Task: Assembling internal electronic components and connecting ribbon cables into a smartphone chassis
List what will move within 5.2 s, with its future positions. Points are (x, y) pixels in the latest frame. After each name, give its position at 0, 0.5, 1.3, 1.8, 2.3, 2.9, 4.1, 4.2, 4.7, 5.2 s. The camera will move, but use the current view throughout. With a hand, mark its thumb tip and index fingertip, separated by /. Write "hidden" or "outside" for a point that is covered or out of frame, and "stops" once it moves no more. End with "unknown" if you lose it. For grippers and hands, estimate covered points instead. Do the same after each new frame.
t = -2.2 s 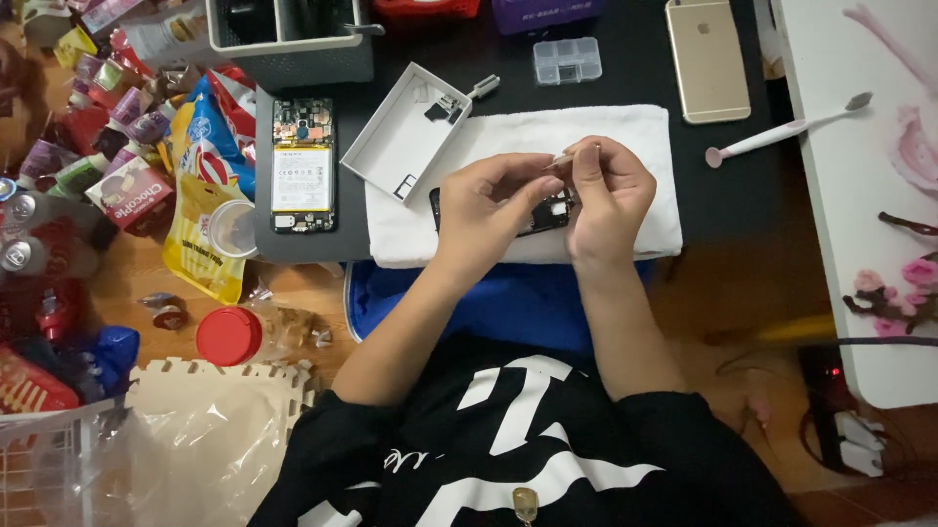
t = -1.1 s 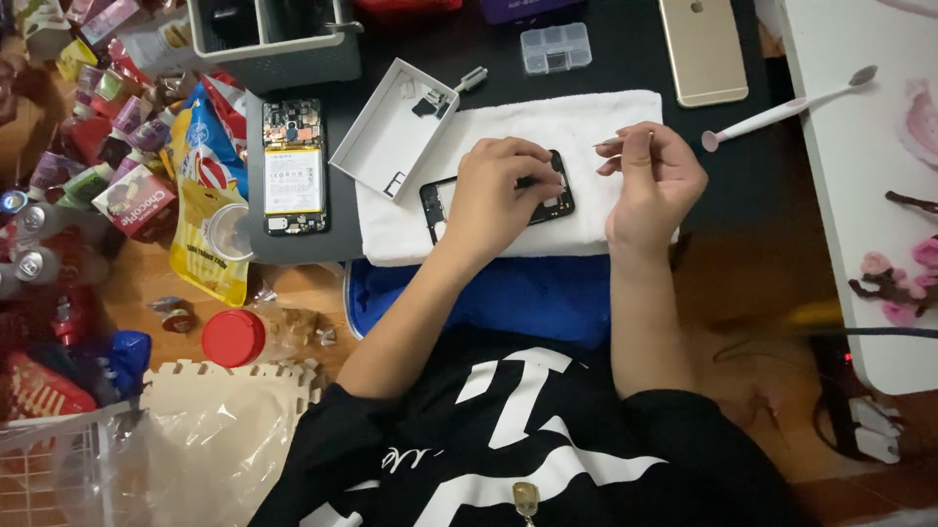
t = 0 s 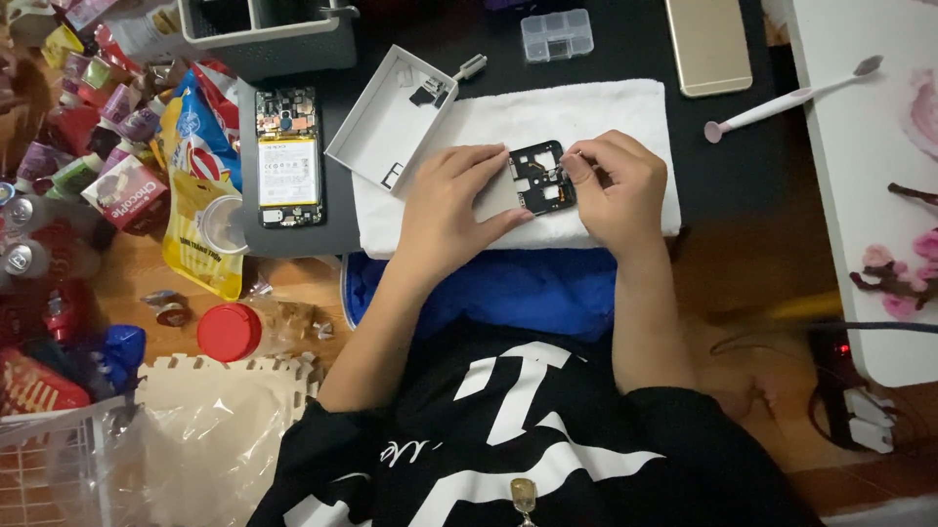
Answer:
right hand: (563, 145)/(565, 159) (561, 144)/(562, 159) (555, 150)/(549, 144) (561, 147)/(547, 142) (558, 149)/(543, 146) (554, 154)/(548, 145) (542, 158)/(553, 164) (539, 159)/(555, 168) (535, 151)/(567, 174) (542, 145)/(595, 190)

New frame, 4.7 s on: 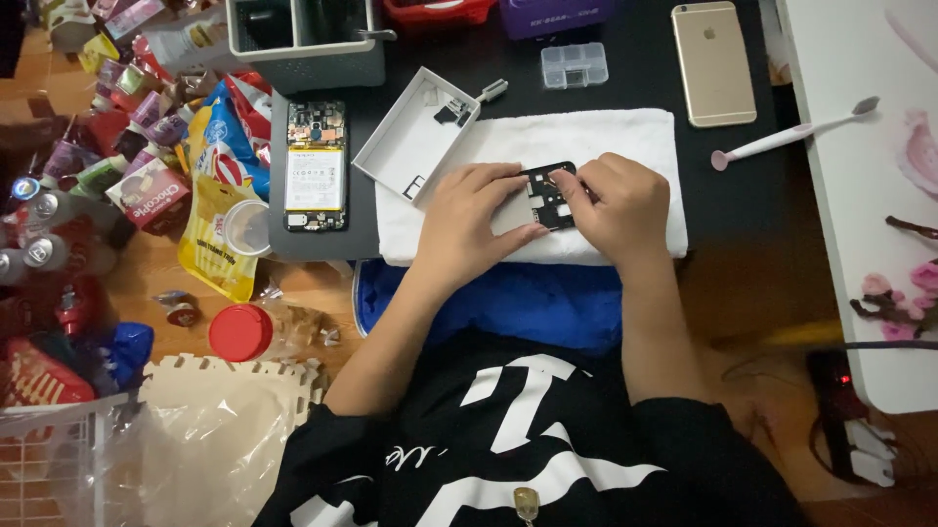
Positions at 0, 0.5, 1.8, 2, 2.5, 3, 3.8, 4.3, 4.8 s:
thin metal pin tool: hidden hidden (589, 174) (591, 159) (607, 170) hidden hidden hidden hidden
small black phone component: hidden hidden hidden hidden (524, 158) (576, 208) (596, 181) stops
left hand: (540, 230)/(526, 181) (537, 229)/(525, 176) (452, 123)/(449, 116) (453, 122)/(453, 113) (515, 162)/(530, 135) (572, 213)/(573, 209) (549, 233)/(547, 143) stops
right hand: (552, 169)/(581, 192) (559, 164)/(607, 208) (599, 151)/(604, 201) (604, 140)/(601, 176) (590, 175)/(585, 164) (586, 204)/(577, 207) (604, 181)/(604, 189) (602, 178)/(601, 192) (604, 172)/(601, 191)

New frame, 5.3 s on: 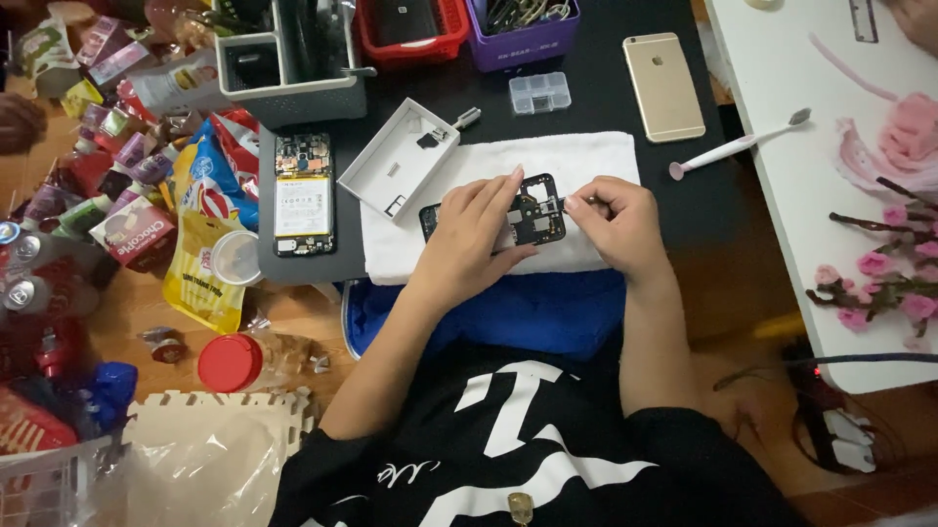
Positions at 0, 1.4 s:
black smartphone chassis: (494, 220) (514, 198)
left hand: (533, 250)/(520, 169) (556, 225)/(548, 155)
right hand: (564, 195)/(567, 212) (586, 193)/(584, 199)

